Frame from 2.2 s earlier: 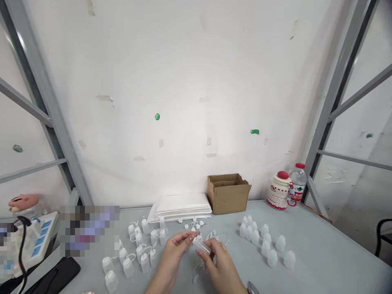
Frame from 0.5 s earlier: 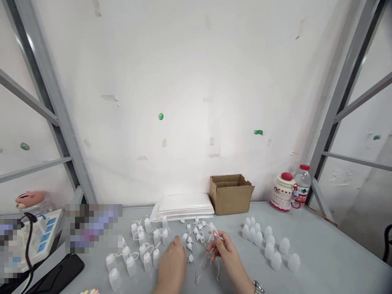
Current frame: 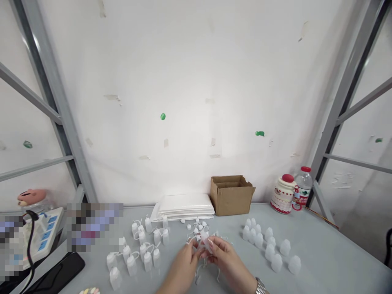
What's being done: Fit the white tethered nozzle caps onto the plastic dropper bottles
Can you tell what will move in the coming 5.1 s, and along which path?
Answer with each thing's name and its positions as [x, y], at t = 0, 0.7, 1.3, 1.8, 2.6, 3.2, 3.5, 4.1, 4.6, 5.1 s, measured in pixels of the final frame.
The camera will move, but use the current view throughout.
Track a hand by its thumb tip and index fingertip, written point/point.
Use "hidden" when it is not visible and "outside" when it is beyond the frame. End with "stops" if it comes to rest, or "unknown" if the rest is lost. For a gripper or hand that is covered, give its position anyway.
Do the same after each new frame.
translucent plastic dropper bottle: [208, 243] [223, 219] stops
translucent plastic dropper bottle: hidden hidden hidden [213, 233] [207, 242] [202, 245] stops
white tethered nozzle cap: [203, 236] [219, 213] [220, 213] [224, 212] stops
white tethered nozzle cap: hidden hidden [199, 246] [200, 239] [197, 235] [195, 237] [195, 240] [195, 241] [195, 238] [195, 237]
left hand: [201, 246]/[200, 251] [218, 261]/[217, 256] [207, 244]/[206, 245] [203, 241]/[201, 239] [199, 239]/[196, 233] [192, 232]/[191, 224] [193, 234]/[193, 232] [195, 234]/[194, 231] [194, 234]/[195, 231] [195, 233]/[197, 232]
right hand: [209, 239]/[203, 244] [218, 215]/[218, 219] [220, 217]/[220, 216] [212, 232]/[207, 231] [204, 246]/[202, 237] [205, 251]/[202, 241] [204, 254]/[199, 242] [200, 251]/[196, 258] [200, 250]/[197, 251] [199, 250]/[199, 247]

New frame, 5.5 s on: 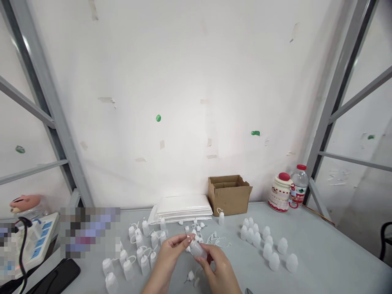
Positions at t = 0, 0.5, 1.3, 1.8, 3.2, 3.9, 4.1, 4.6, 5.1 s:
left hand: [192, 237]/[194, 234] [195, 239]/[199, 236] [193, 236]/[195, 234] [196, 237]/[198, 236] [193, 236]/[193, 236] [184, 228]/[188, 229] [184, 228]/[190, 229] [184, 228]/[195, 234] [186, 231]/[194, 237]
right hand: [199, 257]/[198, 248] [205, 241]/[198, 260] [204, 241]/[199, 251] [207, 239]/[202, 256] [199, 256]/[200, 251] [201, 245]/[201, 252] [200, 249]/[200, 255] [200, 253]/[201, 257] [200, 253]/[201, 259]

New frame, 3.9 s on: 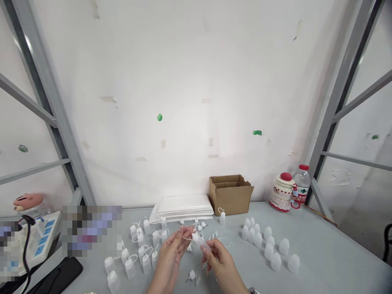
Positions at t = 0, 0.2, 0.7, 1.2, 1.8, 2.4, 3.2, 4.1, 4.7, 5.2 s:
translucent plastic dropper bottle: [202, 244] [202, 248] [203, 249] [202, 250] [201, 246] [210, 236] [228, 223] stops
translucent plastic dropper bottle: [246, 233] [246, 233] [246, 233] [246, 233] [246, 233] [246, 233] hidden [218, 243] [214, 243] [209, 239]
white tethered nozzle cap: [195, 237] [193, 241] [193, 243] [192, 244] [193, 241] [209, 231] [228, 218] stops
white tethered nozzle cap: hidden hidden hidden hidden hidden hidden hidden hidden [202, 252] [200, 240]
left hand: [185, 228]/[189, 228] [186, 228]/[192, 229] [185, 227]/[196, 234] [188, 231]/[196, 237] [186, 226]/[198, 231] [196, 239]/[199, 234] [193, 248]/[196, 249] [206, 260]/[212, 247] [204, 251]/[205, 250] [203, 238]/[199, 240]
right hand: [202, 245]/[203, 251] [201, 249]/[202, 254] [202, 252]/[202, 257] [201, 253]/[202, 258] [202, 249]/[203, 257] [211, 238]/[213, 240] [238, 219]/[237, 217] [221, 234]/[222, 239] [216, 245]/[213, 246] [207, 244]/[204, 240]

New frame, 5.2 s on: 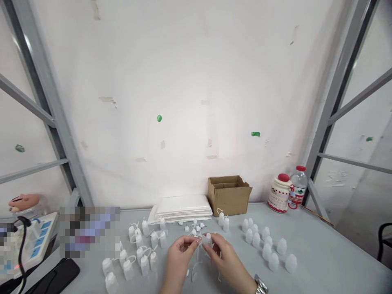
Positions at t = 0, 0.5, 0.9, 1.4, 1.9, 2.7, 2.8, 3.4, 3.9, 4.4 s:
translucent plastic dropper bottle: [208, 240] [204, 246] [202, 251] [205, 249] [205, 247] [203, 250] stops
left hand: [201, 239]/[197, 241] [195, 236]/[195, 237] [198, 238]/[197, 239] [199, 239]/[198, 235] [198, 241]/[202, 236] [198, 240]/[202, 235] [198, 242]/[203, 237] [195, 247]/[202, 240] [194, 243]/[202, 236] [196, 243]/[202, 238]
right hand: [206, 245]/[202, 241] [203, 251]/[200, 251] [200, 258]/[200, 260] [201, 251]/[202, 249] [201, 249]/[198, 244] [200, 254]/[199, 253] [200, 255]/[199, 254] [196, 255]/[198, 259] [199, 256]/[201, 257] [201, 257]/[200, 257]

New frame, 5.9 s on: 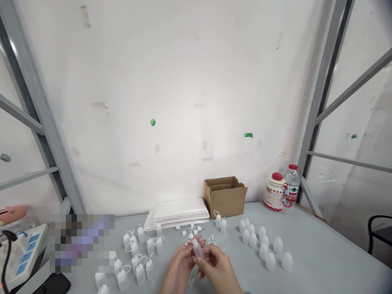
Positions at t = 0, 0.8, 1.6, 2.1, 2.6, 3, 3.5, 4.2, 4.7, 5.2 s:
translucent plastic dropper bottle: [198, 251] [199, 256] [195, 255] [196, 255] [197, 259] [197, 255] [197, 254] [196, 254] [198, 260] [205, 239]
white tethered nozzle cap: [195, 242] [195, 249] [192, 245] [193, 247] [192, 250] [192, 246] [193, 244] [193, 245] [192, 250] hidden
left hand: [191, 246]/[199, 238] [199, 251]/[202, 245] [188, 245]/[200, 237] [191, 248]/[199, 242] [195, 255]/[201, 248] [192, 248]/[201, 237] [190, 248]/[202, 235] [190, 248]/[201, 235] [193, 253]/[201, 243] [193, 256]/[192, 253]
right hand: [194, 257]/[198, 259] [196, 260]/[198, 262] [192, 262]/[191, 260] [193, 263]/[191, 261] [195, 265]/[192, 262] [196, 262]/[194, 260] [193, 260]/[193, 262] [193, 261]/[195, 260] [194, 264]/[195, 265] [203, 246]/[204, 245]

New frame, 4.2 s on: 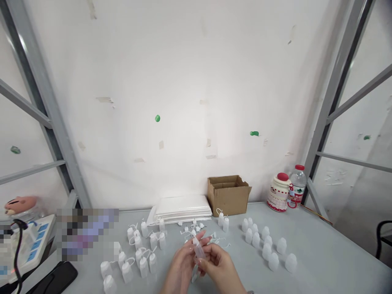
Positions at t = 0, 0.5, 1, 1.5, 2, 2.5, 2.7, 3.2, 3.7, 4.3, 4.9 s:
translucent plastic dropper bottle: [199, 251] [200, 256] [208, 236] [207, 239] [203, 245] [201, 250] stops
white tethered nozzle cap: hidden hidden hidden [189, 259] [193, 242] stops
left hand: [193, 244]/[204, 232] [196, 249]/[203, 239] [195, 252]/[194, 249] [188, 262]/[188, 261] [194, 245]/[191, 245] [192, 239]/[193, 238] [193, 240]/[194, 237] [194, 240]/[196, 236] [192, 237]/[193, 235] [191, 236]/[192, 236] [193, 237]/[191, 238]
right hand: [196, 257]/[197, 256] [196, 260]/[198, 261] [206, 242]/[207, 242] [205, 243]/[205, 242] [204, 249]/[201, 241] [203, 256]/[199, 249] [201, 257]/[198, 251] [198, 253]/[203, 254] [201, 248]/[203, 248] [200, 249]/[203, 250] [200, 248]/[200, 255]

